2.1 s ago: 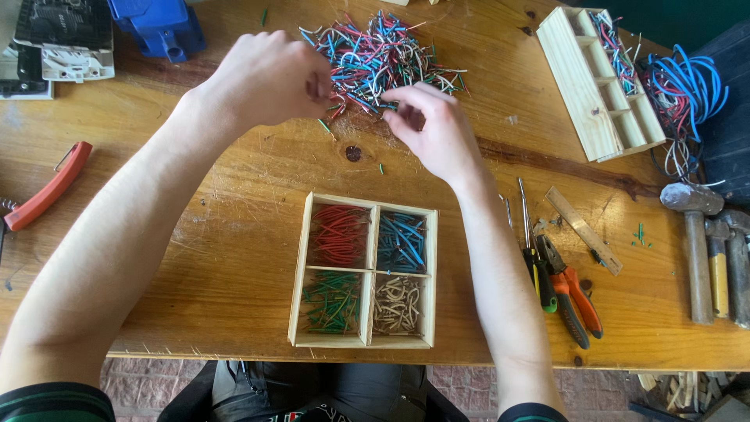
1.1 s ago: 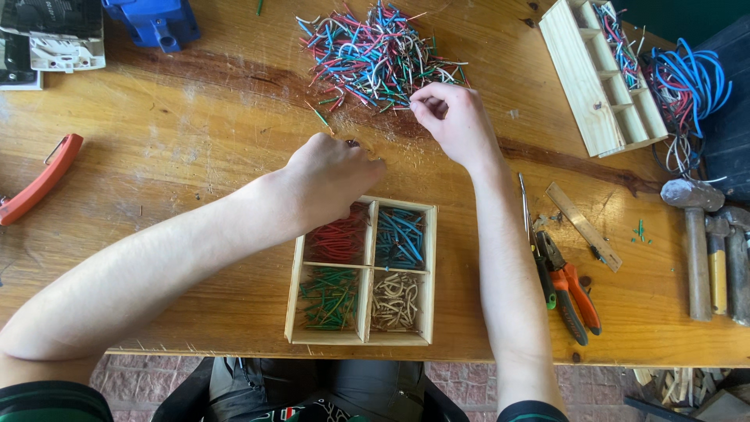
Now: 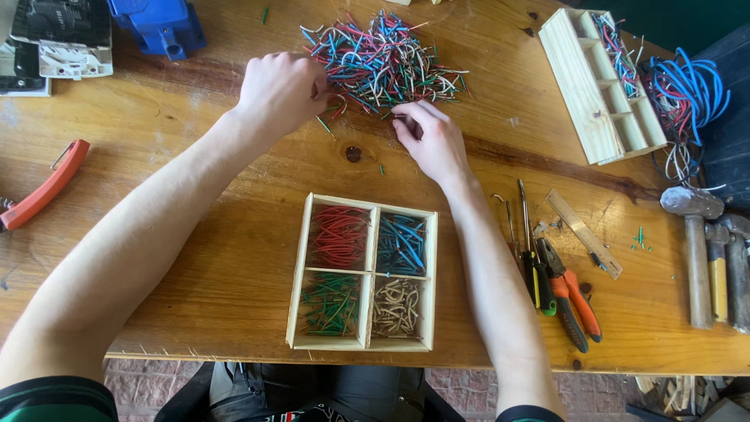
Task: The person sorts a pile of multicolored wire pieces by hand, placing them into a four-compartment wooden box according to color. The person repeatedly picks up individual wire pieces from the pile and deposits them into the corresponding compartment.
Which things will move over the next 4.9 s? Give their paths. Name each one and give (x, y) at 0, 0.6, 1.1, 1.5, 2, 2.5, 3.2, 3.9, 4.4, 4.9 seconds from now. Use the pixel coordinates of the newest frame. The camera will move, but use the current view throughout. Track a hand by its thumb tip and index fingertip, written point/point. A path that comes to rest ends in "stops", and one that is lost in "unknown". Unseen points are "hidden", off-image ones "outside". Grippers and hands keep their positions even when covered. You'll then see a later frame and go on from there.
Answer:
left hand: (330, 98)/(319, 93) (316, 95)/(311, 88) (343, 218)/(348, 213) (330, 212)/(338, 207) (329, 92)/(324, 88) (339, 100)/(328, 96) (332, 96)/(322, 95) (313, 65)/(310, 65) (322, 90)/(313, 80) (298, 86)/(311, 85)
right hand: (396, 123)/(394, 113) (397, 122)/(390, 114) (397, 122)/(387, 115) (398, 122)/(389, 115) (397, 127)/(388, 97) (362, 112)/(369, 106) (366, 182)/(364, 180) (393, 167)/(393, 168) (418, 115)/(414, 133) (415, 115)/(412, 133)

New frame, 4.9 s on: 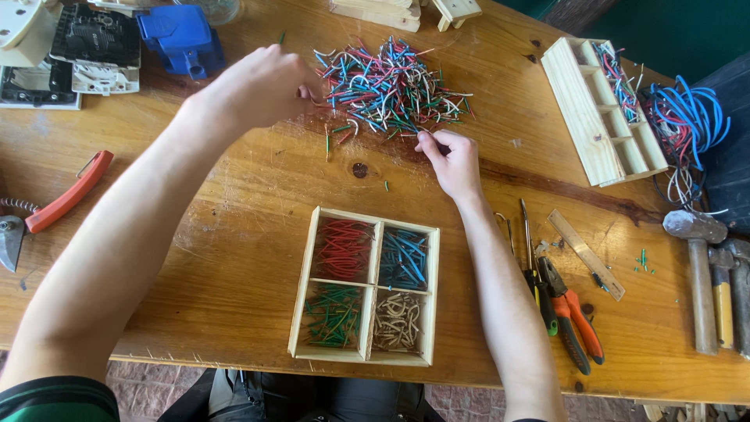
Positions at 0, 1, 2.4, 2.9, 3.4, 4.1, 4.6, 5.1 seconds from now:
left hand: (309, 105)/(321, 104) (339, 109)/(333, 101) (323, 104)/(323, 87) unknown

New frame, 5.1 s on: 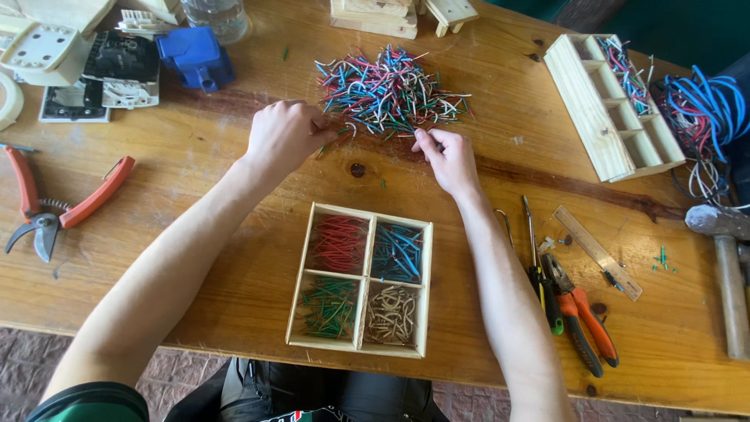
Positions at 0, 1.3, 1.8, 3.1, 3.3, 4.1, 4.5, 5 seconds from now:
left hand: (331, 138)/(317, 131) (331, 169)/(335, 172) (314, 201)/(309, 195) (325, 178)/(322, 175) (324, 137)/(323, 134) (340, 202)/(340, 205) (349, 137)/(350, 138) (354, 131)/(347, 130)
right hand: (418, 131)/(414, 150) (417, 131)/(413, 151) (417, 130)/(413, 149) (416, 131)/(413, 149) (417, 130)/(413, 148) (415, 131)/(413, 152) (415, 131)/(413, 151) (403, 140)/(400, 135)

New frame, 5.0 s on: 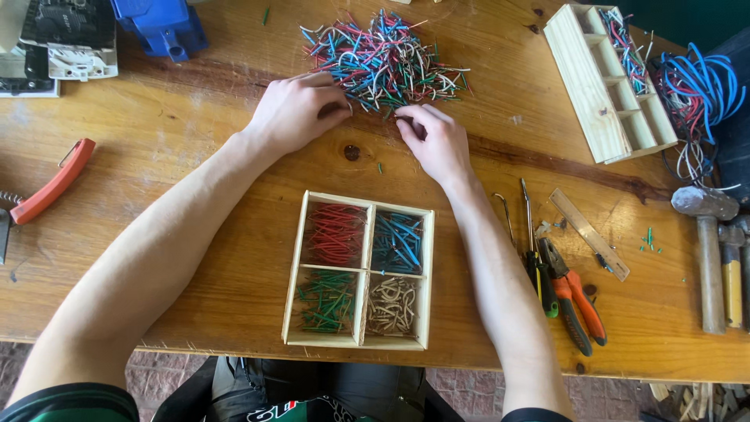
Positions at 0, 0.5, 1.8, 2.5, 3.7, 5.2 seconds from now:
left hand: (348, 110)/(340, 109) (346, 106)/(336, 107) (331, 83)/(319, 88) (340, 93)/(328, 88) (342, 126)/(349, 131) (308, 78)/(309, 79)
right hand: (400, 121)/(398, 115) (401, 123)/(402, 122) (345, 221)/(337, 215) (390, 150)/(392, 147) (400, 123)/(395, 141) (398, 122)/(395, 139)

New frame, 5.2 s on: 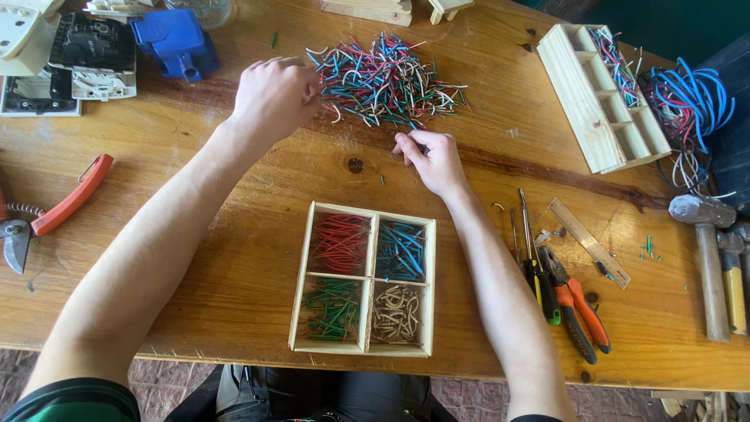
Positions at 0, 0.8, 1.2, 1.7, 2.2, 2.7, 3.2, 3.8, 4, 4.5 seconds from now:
left hand: (312, 96)/(313, 97) (336, 226)/(337, 222) (333, 210)/(342, 206) (318, 109)/(323, 109) (319, 104)/(316, 103) (335, 147)/(344, 139) (340, 215)/(345, 206) (326, 116)/(323, 108) (331, 116)/(326, 111) (343, 159)/(344, 156)

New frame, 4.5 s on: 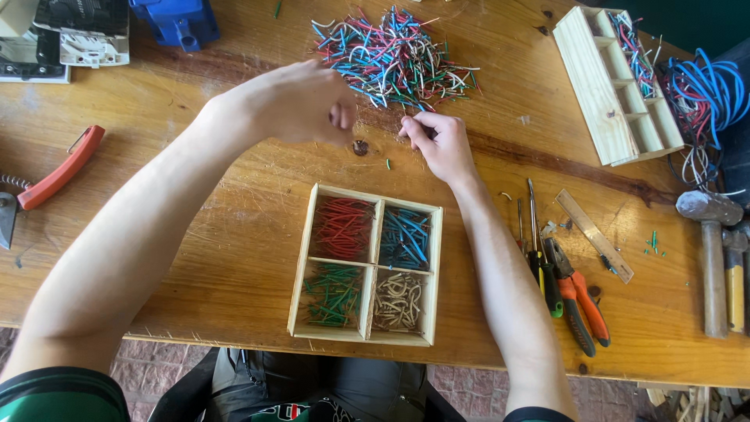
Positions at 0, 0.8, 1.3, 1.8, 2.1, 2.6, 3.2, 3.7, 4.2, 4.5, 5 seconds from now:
blue wire piece: hidden hidden hidden hidden hidden hidden hidden hidden (395, 118) (402, 139) (419, 161)
small bunch of white wire pieces: hidden hidden hidden hidden hidden hidden hidden (337, 85) (358, 96) (368, 121) (381, 139)
left hand: (348, 140)/(349, 138) (406, 287)/(408, 284) (409, 298)/(411, 282) (346, 100)/(345, 87) (348, 102)/(340, 92) (351, 106)/(344, 97) (350, 98)/(339, 96) (341, 86)/(343, 87) (366, 107)/(374, 107) (374, 128)/(383, 128) (387, 152)/(395, 151)
right hand: (405, 119)/(401, 138) (404, 118)/(401, 137) (405, 117)/(401, 135) (421, 109)/(417, 102) (422, 110)/(416, 109) (417, 113)/(411, 112) stops

